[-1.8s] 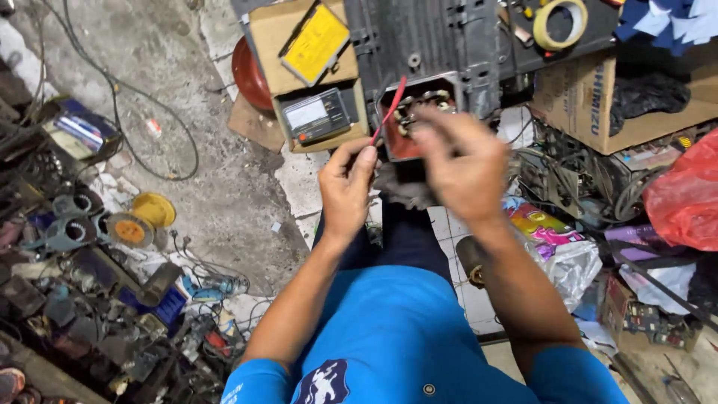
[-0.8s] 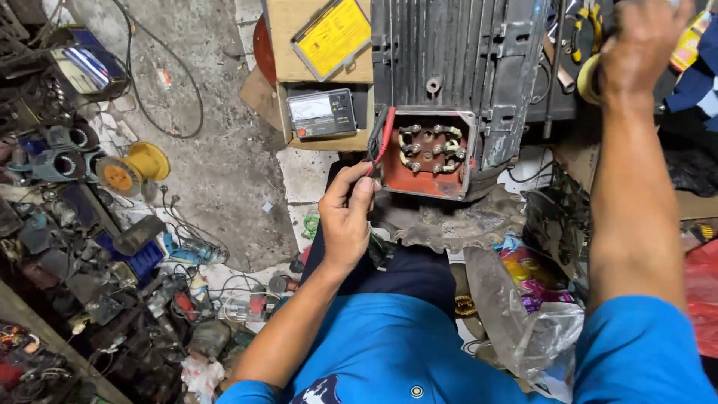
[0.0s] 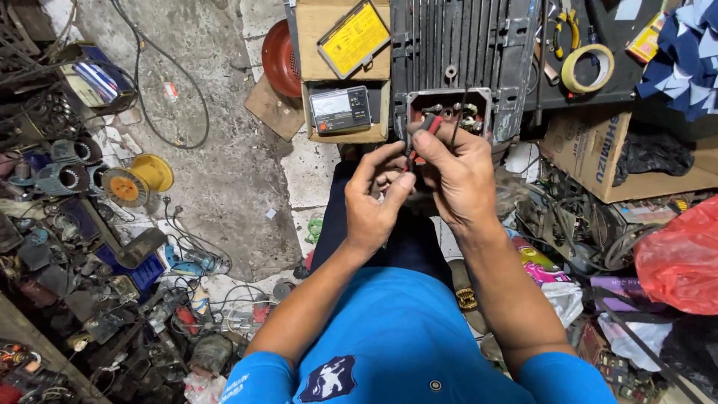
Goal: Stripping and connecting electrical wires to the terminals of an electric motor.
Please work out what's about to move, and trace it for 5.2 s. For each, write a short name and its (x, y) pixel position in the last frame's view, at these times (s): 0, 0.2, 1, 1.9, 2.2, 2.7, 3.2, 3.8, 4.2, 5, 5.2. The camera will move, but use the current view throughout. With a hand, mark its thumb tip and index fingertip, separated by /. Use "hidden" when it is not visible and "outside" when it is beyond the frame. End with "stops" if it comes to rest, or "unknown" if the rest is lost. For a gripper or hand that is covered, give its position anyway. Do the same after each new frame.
red and black wire bundle: (417, 144) (412, 145) (417, 155) (412, 158) (389, 161) (351, 143) (379, 144) (396, 152) (390, 160) (375, 160) (371, 157)
black cable tie: (458, 118) (449, 124) (466, 124) (474, 126) (433, 144) (404, 187) (405, 174) (395, 172) (394, 180) (386, 177) (383, 177)
left hand: (410, 174)/(400, 147) (407, 169)/(406, 161) (403, 179)/(407, 171) (390, 190)/(393, 180) (367, 187)/(373, 183) (335, 170)/(342, 167) (359, 168)/(368, 163) (377, 170)/(382, 162) (376, 168)/(376, 159) (371, 170)/(374, 155) (364, 167)/(367, 155)
right hand: (417, 134)/(416, 129) (408, 138)/(405, 134) (419, 137)/(413, 133) (431, 127)/(425, 125) (403, 137)/(401, 147) (385, 177)/(372, 170) (391, 169)/(390, 160) (384, 175)/(395, 170) (380, 184)/(392, 175) (385, 188)/(383, 177) (385, 187)/(381, 179)

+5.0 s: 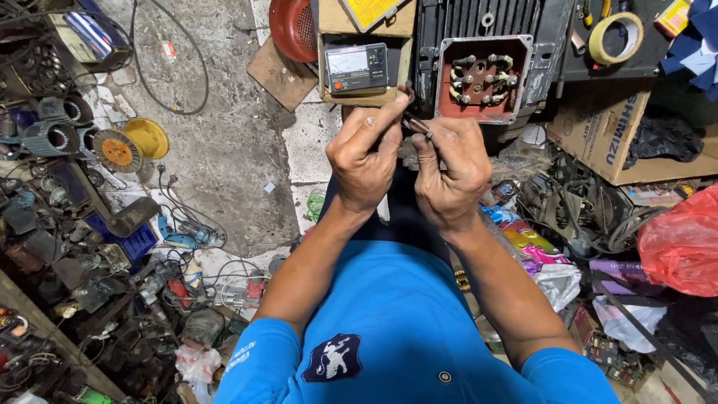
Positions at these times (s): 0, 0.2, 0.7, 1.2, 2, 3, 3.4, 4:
red and black wire bundle: (404, 103) (401, 99) (402, 99) (402, 102) (406, 107) (426, 135) (431, 138) (441, 142)
black cable tie: (415, 122) (412, 123) (412, 123) (414, 126) (420, 131) (446, 127) (444, 133) (449, 137)
left hand: (398, 115)/(405, 96) (391, 111)/(397, 95) (393, 115)/(401, 98) (395, 122)/(401, 102) (401, 127)/(415, 112) (416, 136)/(424, 115) (418, 144)/(437, 127) (419, 141)/(444, 131)
right hand: (414, 133)/(411, 122) (414, 132)/(409, 125) (413, 131)/(408, 124) (410, 132)/(404, 133) (410, 130)/(410, 142) (453, 126)/(451, 132) (459, 120)/(461, 125) (477, 118)/(476, 120)

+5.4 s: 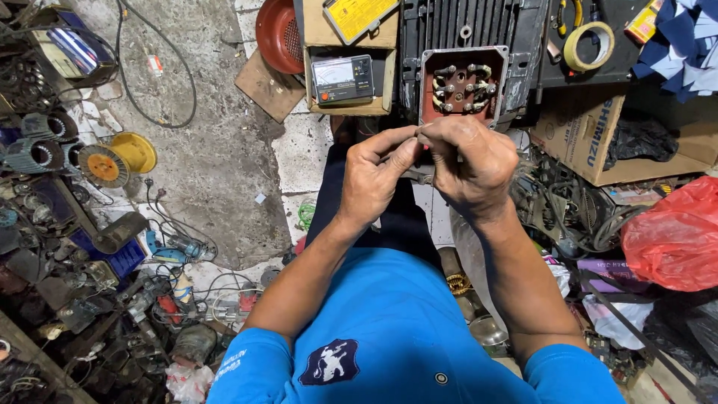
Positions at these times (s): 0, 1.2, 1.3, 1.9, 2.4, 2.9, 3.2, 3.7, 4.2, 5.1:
red and black wire bundle: (423, 146) (415, 157) (417, 153) (410, 149) (416, 149) (435, 132) (451, 124) (484, 63) (455, 63) (369, 90)
black cable tie: hidden (429, 144) (408, 158) hidden hidden hidden hidden (432, 78) (453, 86) (440, 48)
orange-handled scissors: hidden hidden hidden hidden hidden (542, 40) (542, 40) (542, 40) (540, 27) (486, 147)
left hand: (417, 145)/(421, 131) (409, 156)/(417, 158) (400, 156)/(409, 159) (410, 152)/(414, 145) (406, 153)/(409, 145) (416, 146)/(417, 137) (440, 125)/(443, 115) (456, 94)/(464, 75) (446, 93)/(446, 73) (405, 103)/(392, 101)
right hand: (423, 129)/(425, 131) (451, 122)/(458, 130) (521, 113)/(532, 108) (413, 134)/(413, 129) (415, 140)/(416, 134) (434, 142)/(430, 140) (547, 99)/(569, 58) (524, 60)/(526, 48) (539, 61)/(531, 48) (458, 169)/(475, 153)

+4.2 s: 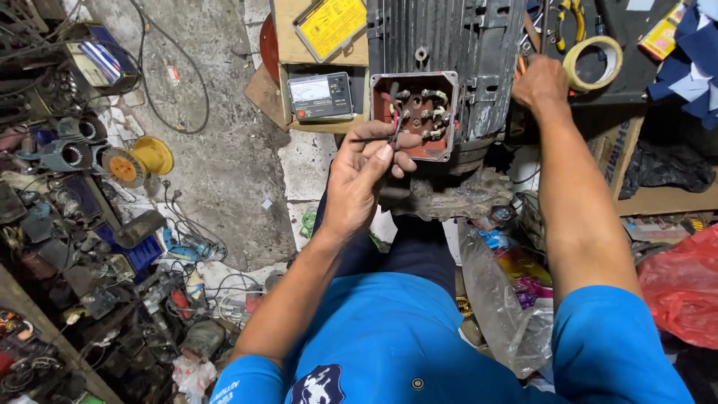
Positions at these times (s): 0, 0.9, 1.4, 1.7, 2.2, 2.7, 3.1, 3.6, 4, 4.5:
red and black wire bundle: (396, 121) (311, 143) (274, 147) (256, 147) (253, 141) (232, 150) (287, 159) (301, 170) (270, 229) (197, 343)
black cable tie: (394, 144) (378, 107) (327, 124) (303, 125) hidden hidden hidden hidden hidden hidden
orange-handled scissors: (523, 62) (417, 212) (322, 193) (319, 180) (405, 149) (558, 87) (504, 133) stops
left hand: (385, 151)/(387, 129) (346, 158)/(336, 153) (309, 163)/(300, 159) (293, 158)/(285, 154) (274, 159)/(266, 157) (229, 157)/(220, 156) (293, 167)/(278, 176) (278, 159)/(274, 159) (240, 204)/(260, 179) (24, 291)/(72, 272)
right hand: (536, 87)/(530, 72) (414, 216)/(432, 201) (325, 207)/(363, 202) (317, 201)/(355, 198) (375, 148)/(400, 156) (550, 77)/(574, 80) (424, 137)/(399, 111) (320, 222)/(312, 205) (259, 271)/(257, 254) (196, 347)/(186, 344)

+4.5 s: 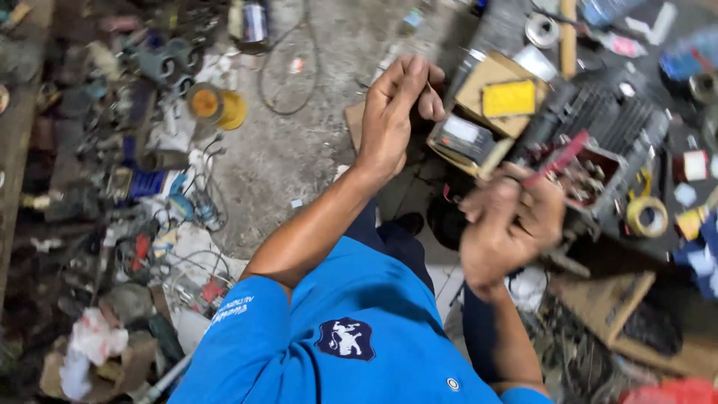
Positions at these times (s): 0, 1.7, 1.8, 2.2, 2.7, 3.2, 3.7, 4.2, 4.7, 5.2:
red and black wire bundle: (552, 165) hidden hidden (575, 218) (546, 201) (526, 224) (489, 248) (515, 251) (512, 250) (516, 236)
small clear plastic bag of connectors: hidden hidden hidden (467, 140) (490, 201) (505, 189) (492, 204) (499, 226) (488, 228) (485, 220)

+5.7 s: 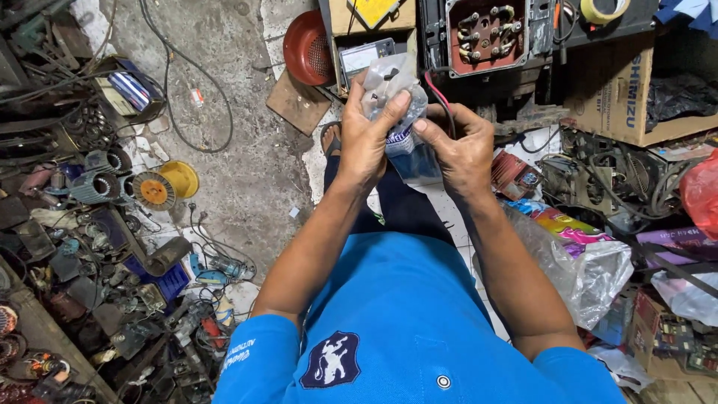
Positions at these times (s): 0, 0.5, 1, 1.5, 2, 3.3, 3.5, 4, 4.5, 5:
red and black wire bundle: (442, 103) (443, 115) (448, 120) (451, 119) (453, 119) (446, 116) (453, 105) (461, 101) (458, 95) (456, 101)
small clear plastic bag of connectors: (402, 116) (410, 121) (409, 119) (421, 131) (422, 136) (420, 131) (419, 127) (425, 120) (426, 125) (414, 131)
left hand: (404, 103)/(386, 69) (422, 119)/(401, 84) (417, 105)/(361, 44) (428, 115)/(424, 100) (423, 118)/(428, 107) (413, 120)/(421, 115) (418, 111)/(413, 104) (423, 110)/(421, 102) (429, 112)/(435, 105) (425, 138)/(428, 109)
right hand: (417, 128)/(423, 112) (424, 122)/(429, 114) (421, 123)/(428, 120) (421, 124)/(432, 129) (423, 126)/(433, 131) (425, 125)/(428, 129) (424, 123)/(434, 118) (430, 120)/(439, 109) (440, 122)/(440, 119) (424, 123)/(434, 116)

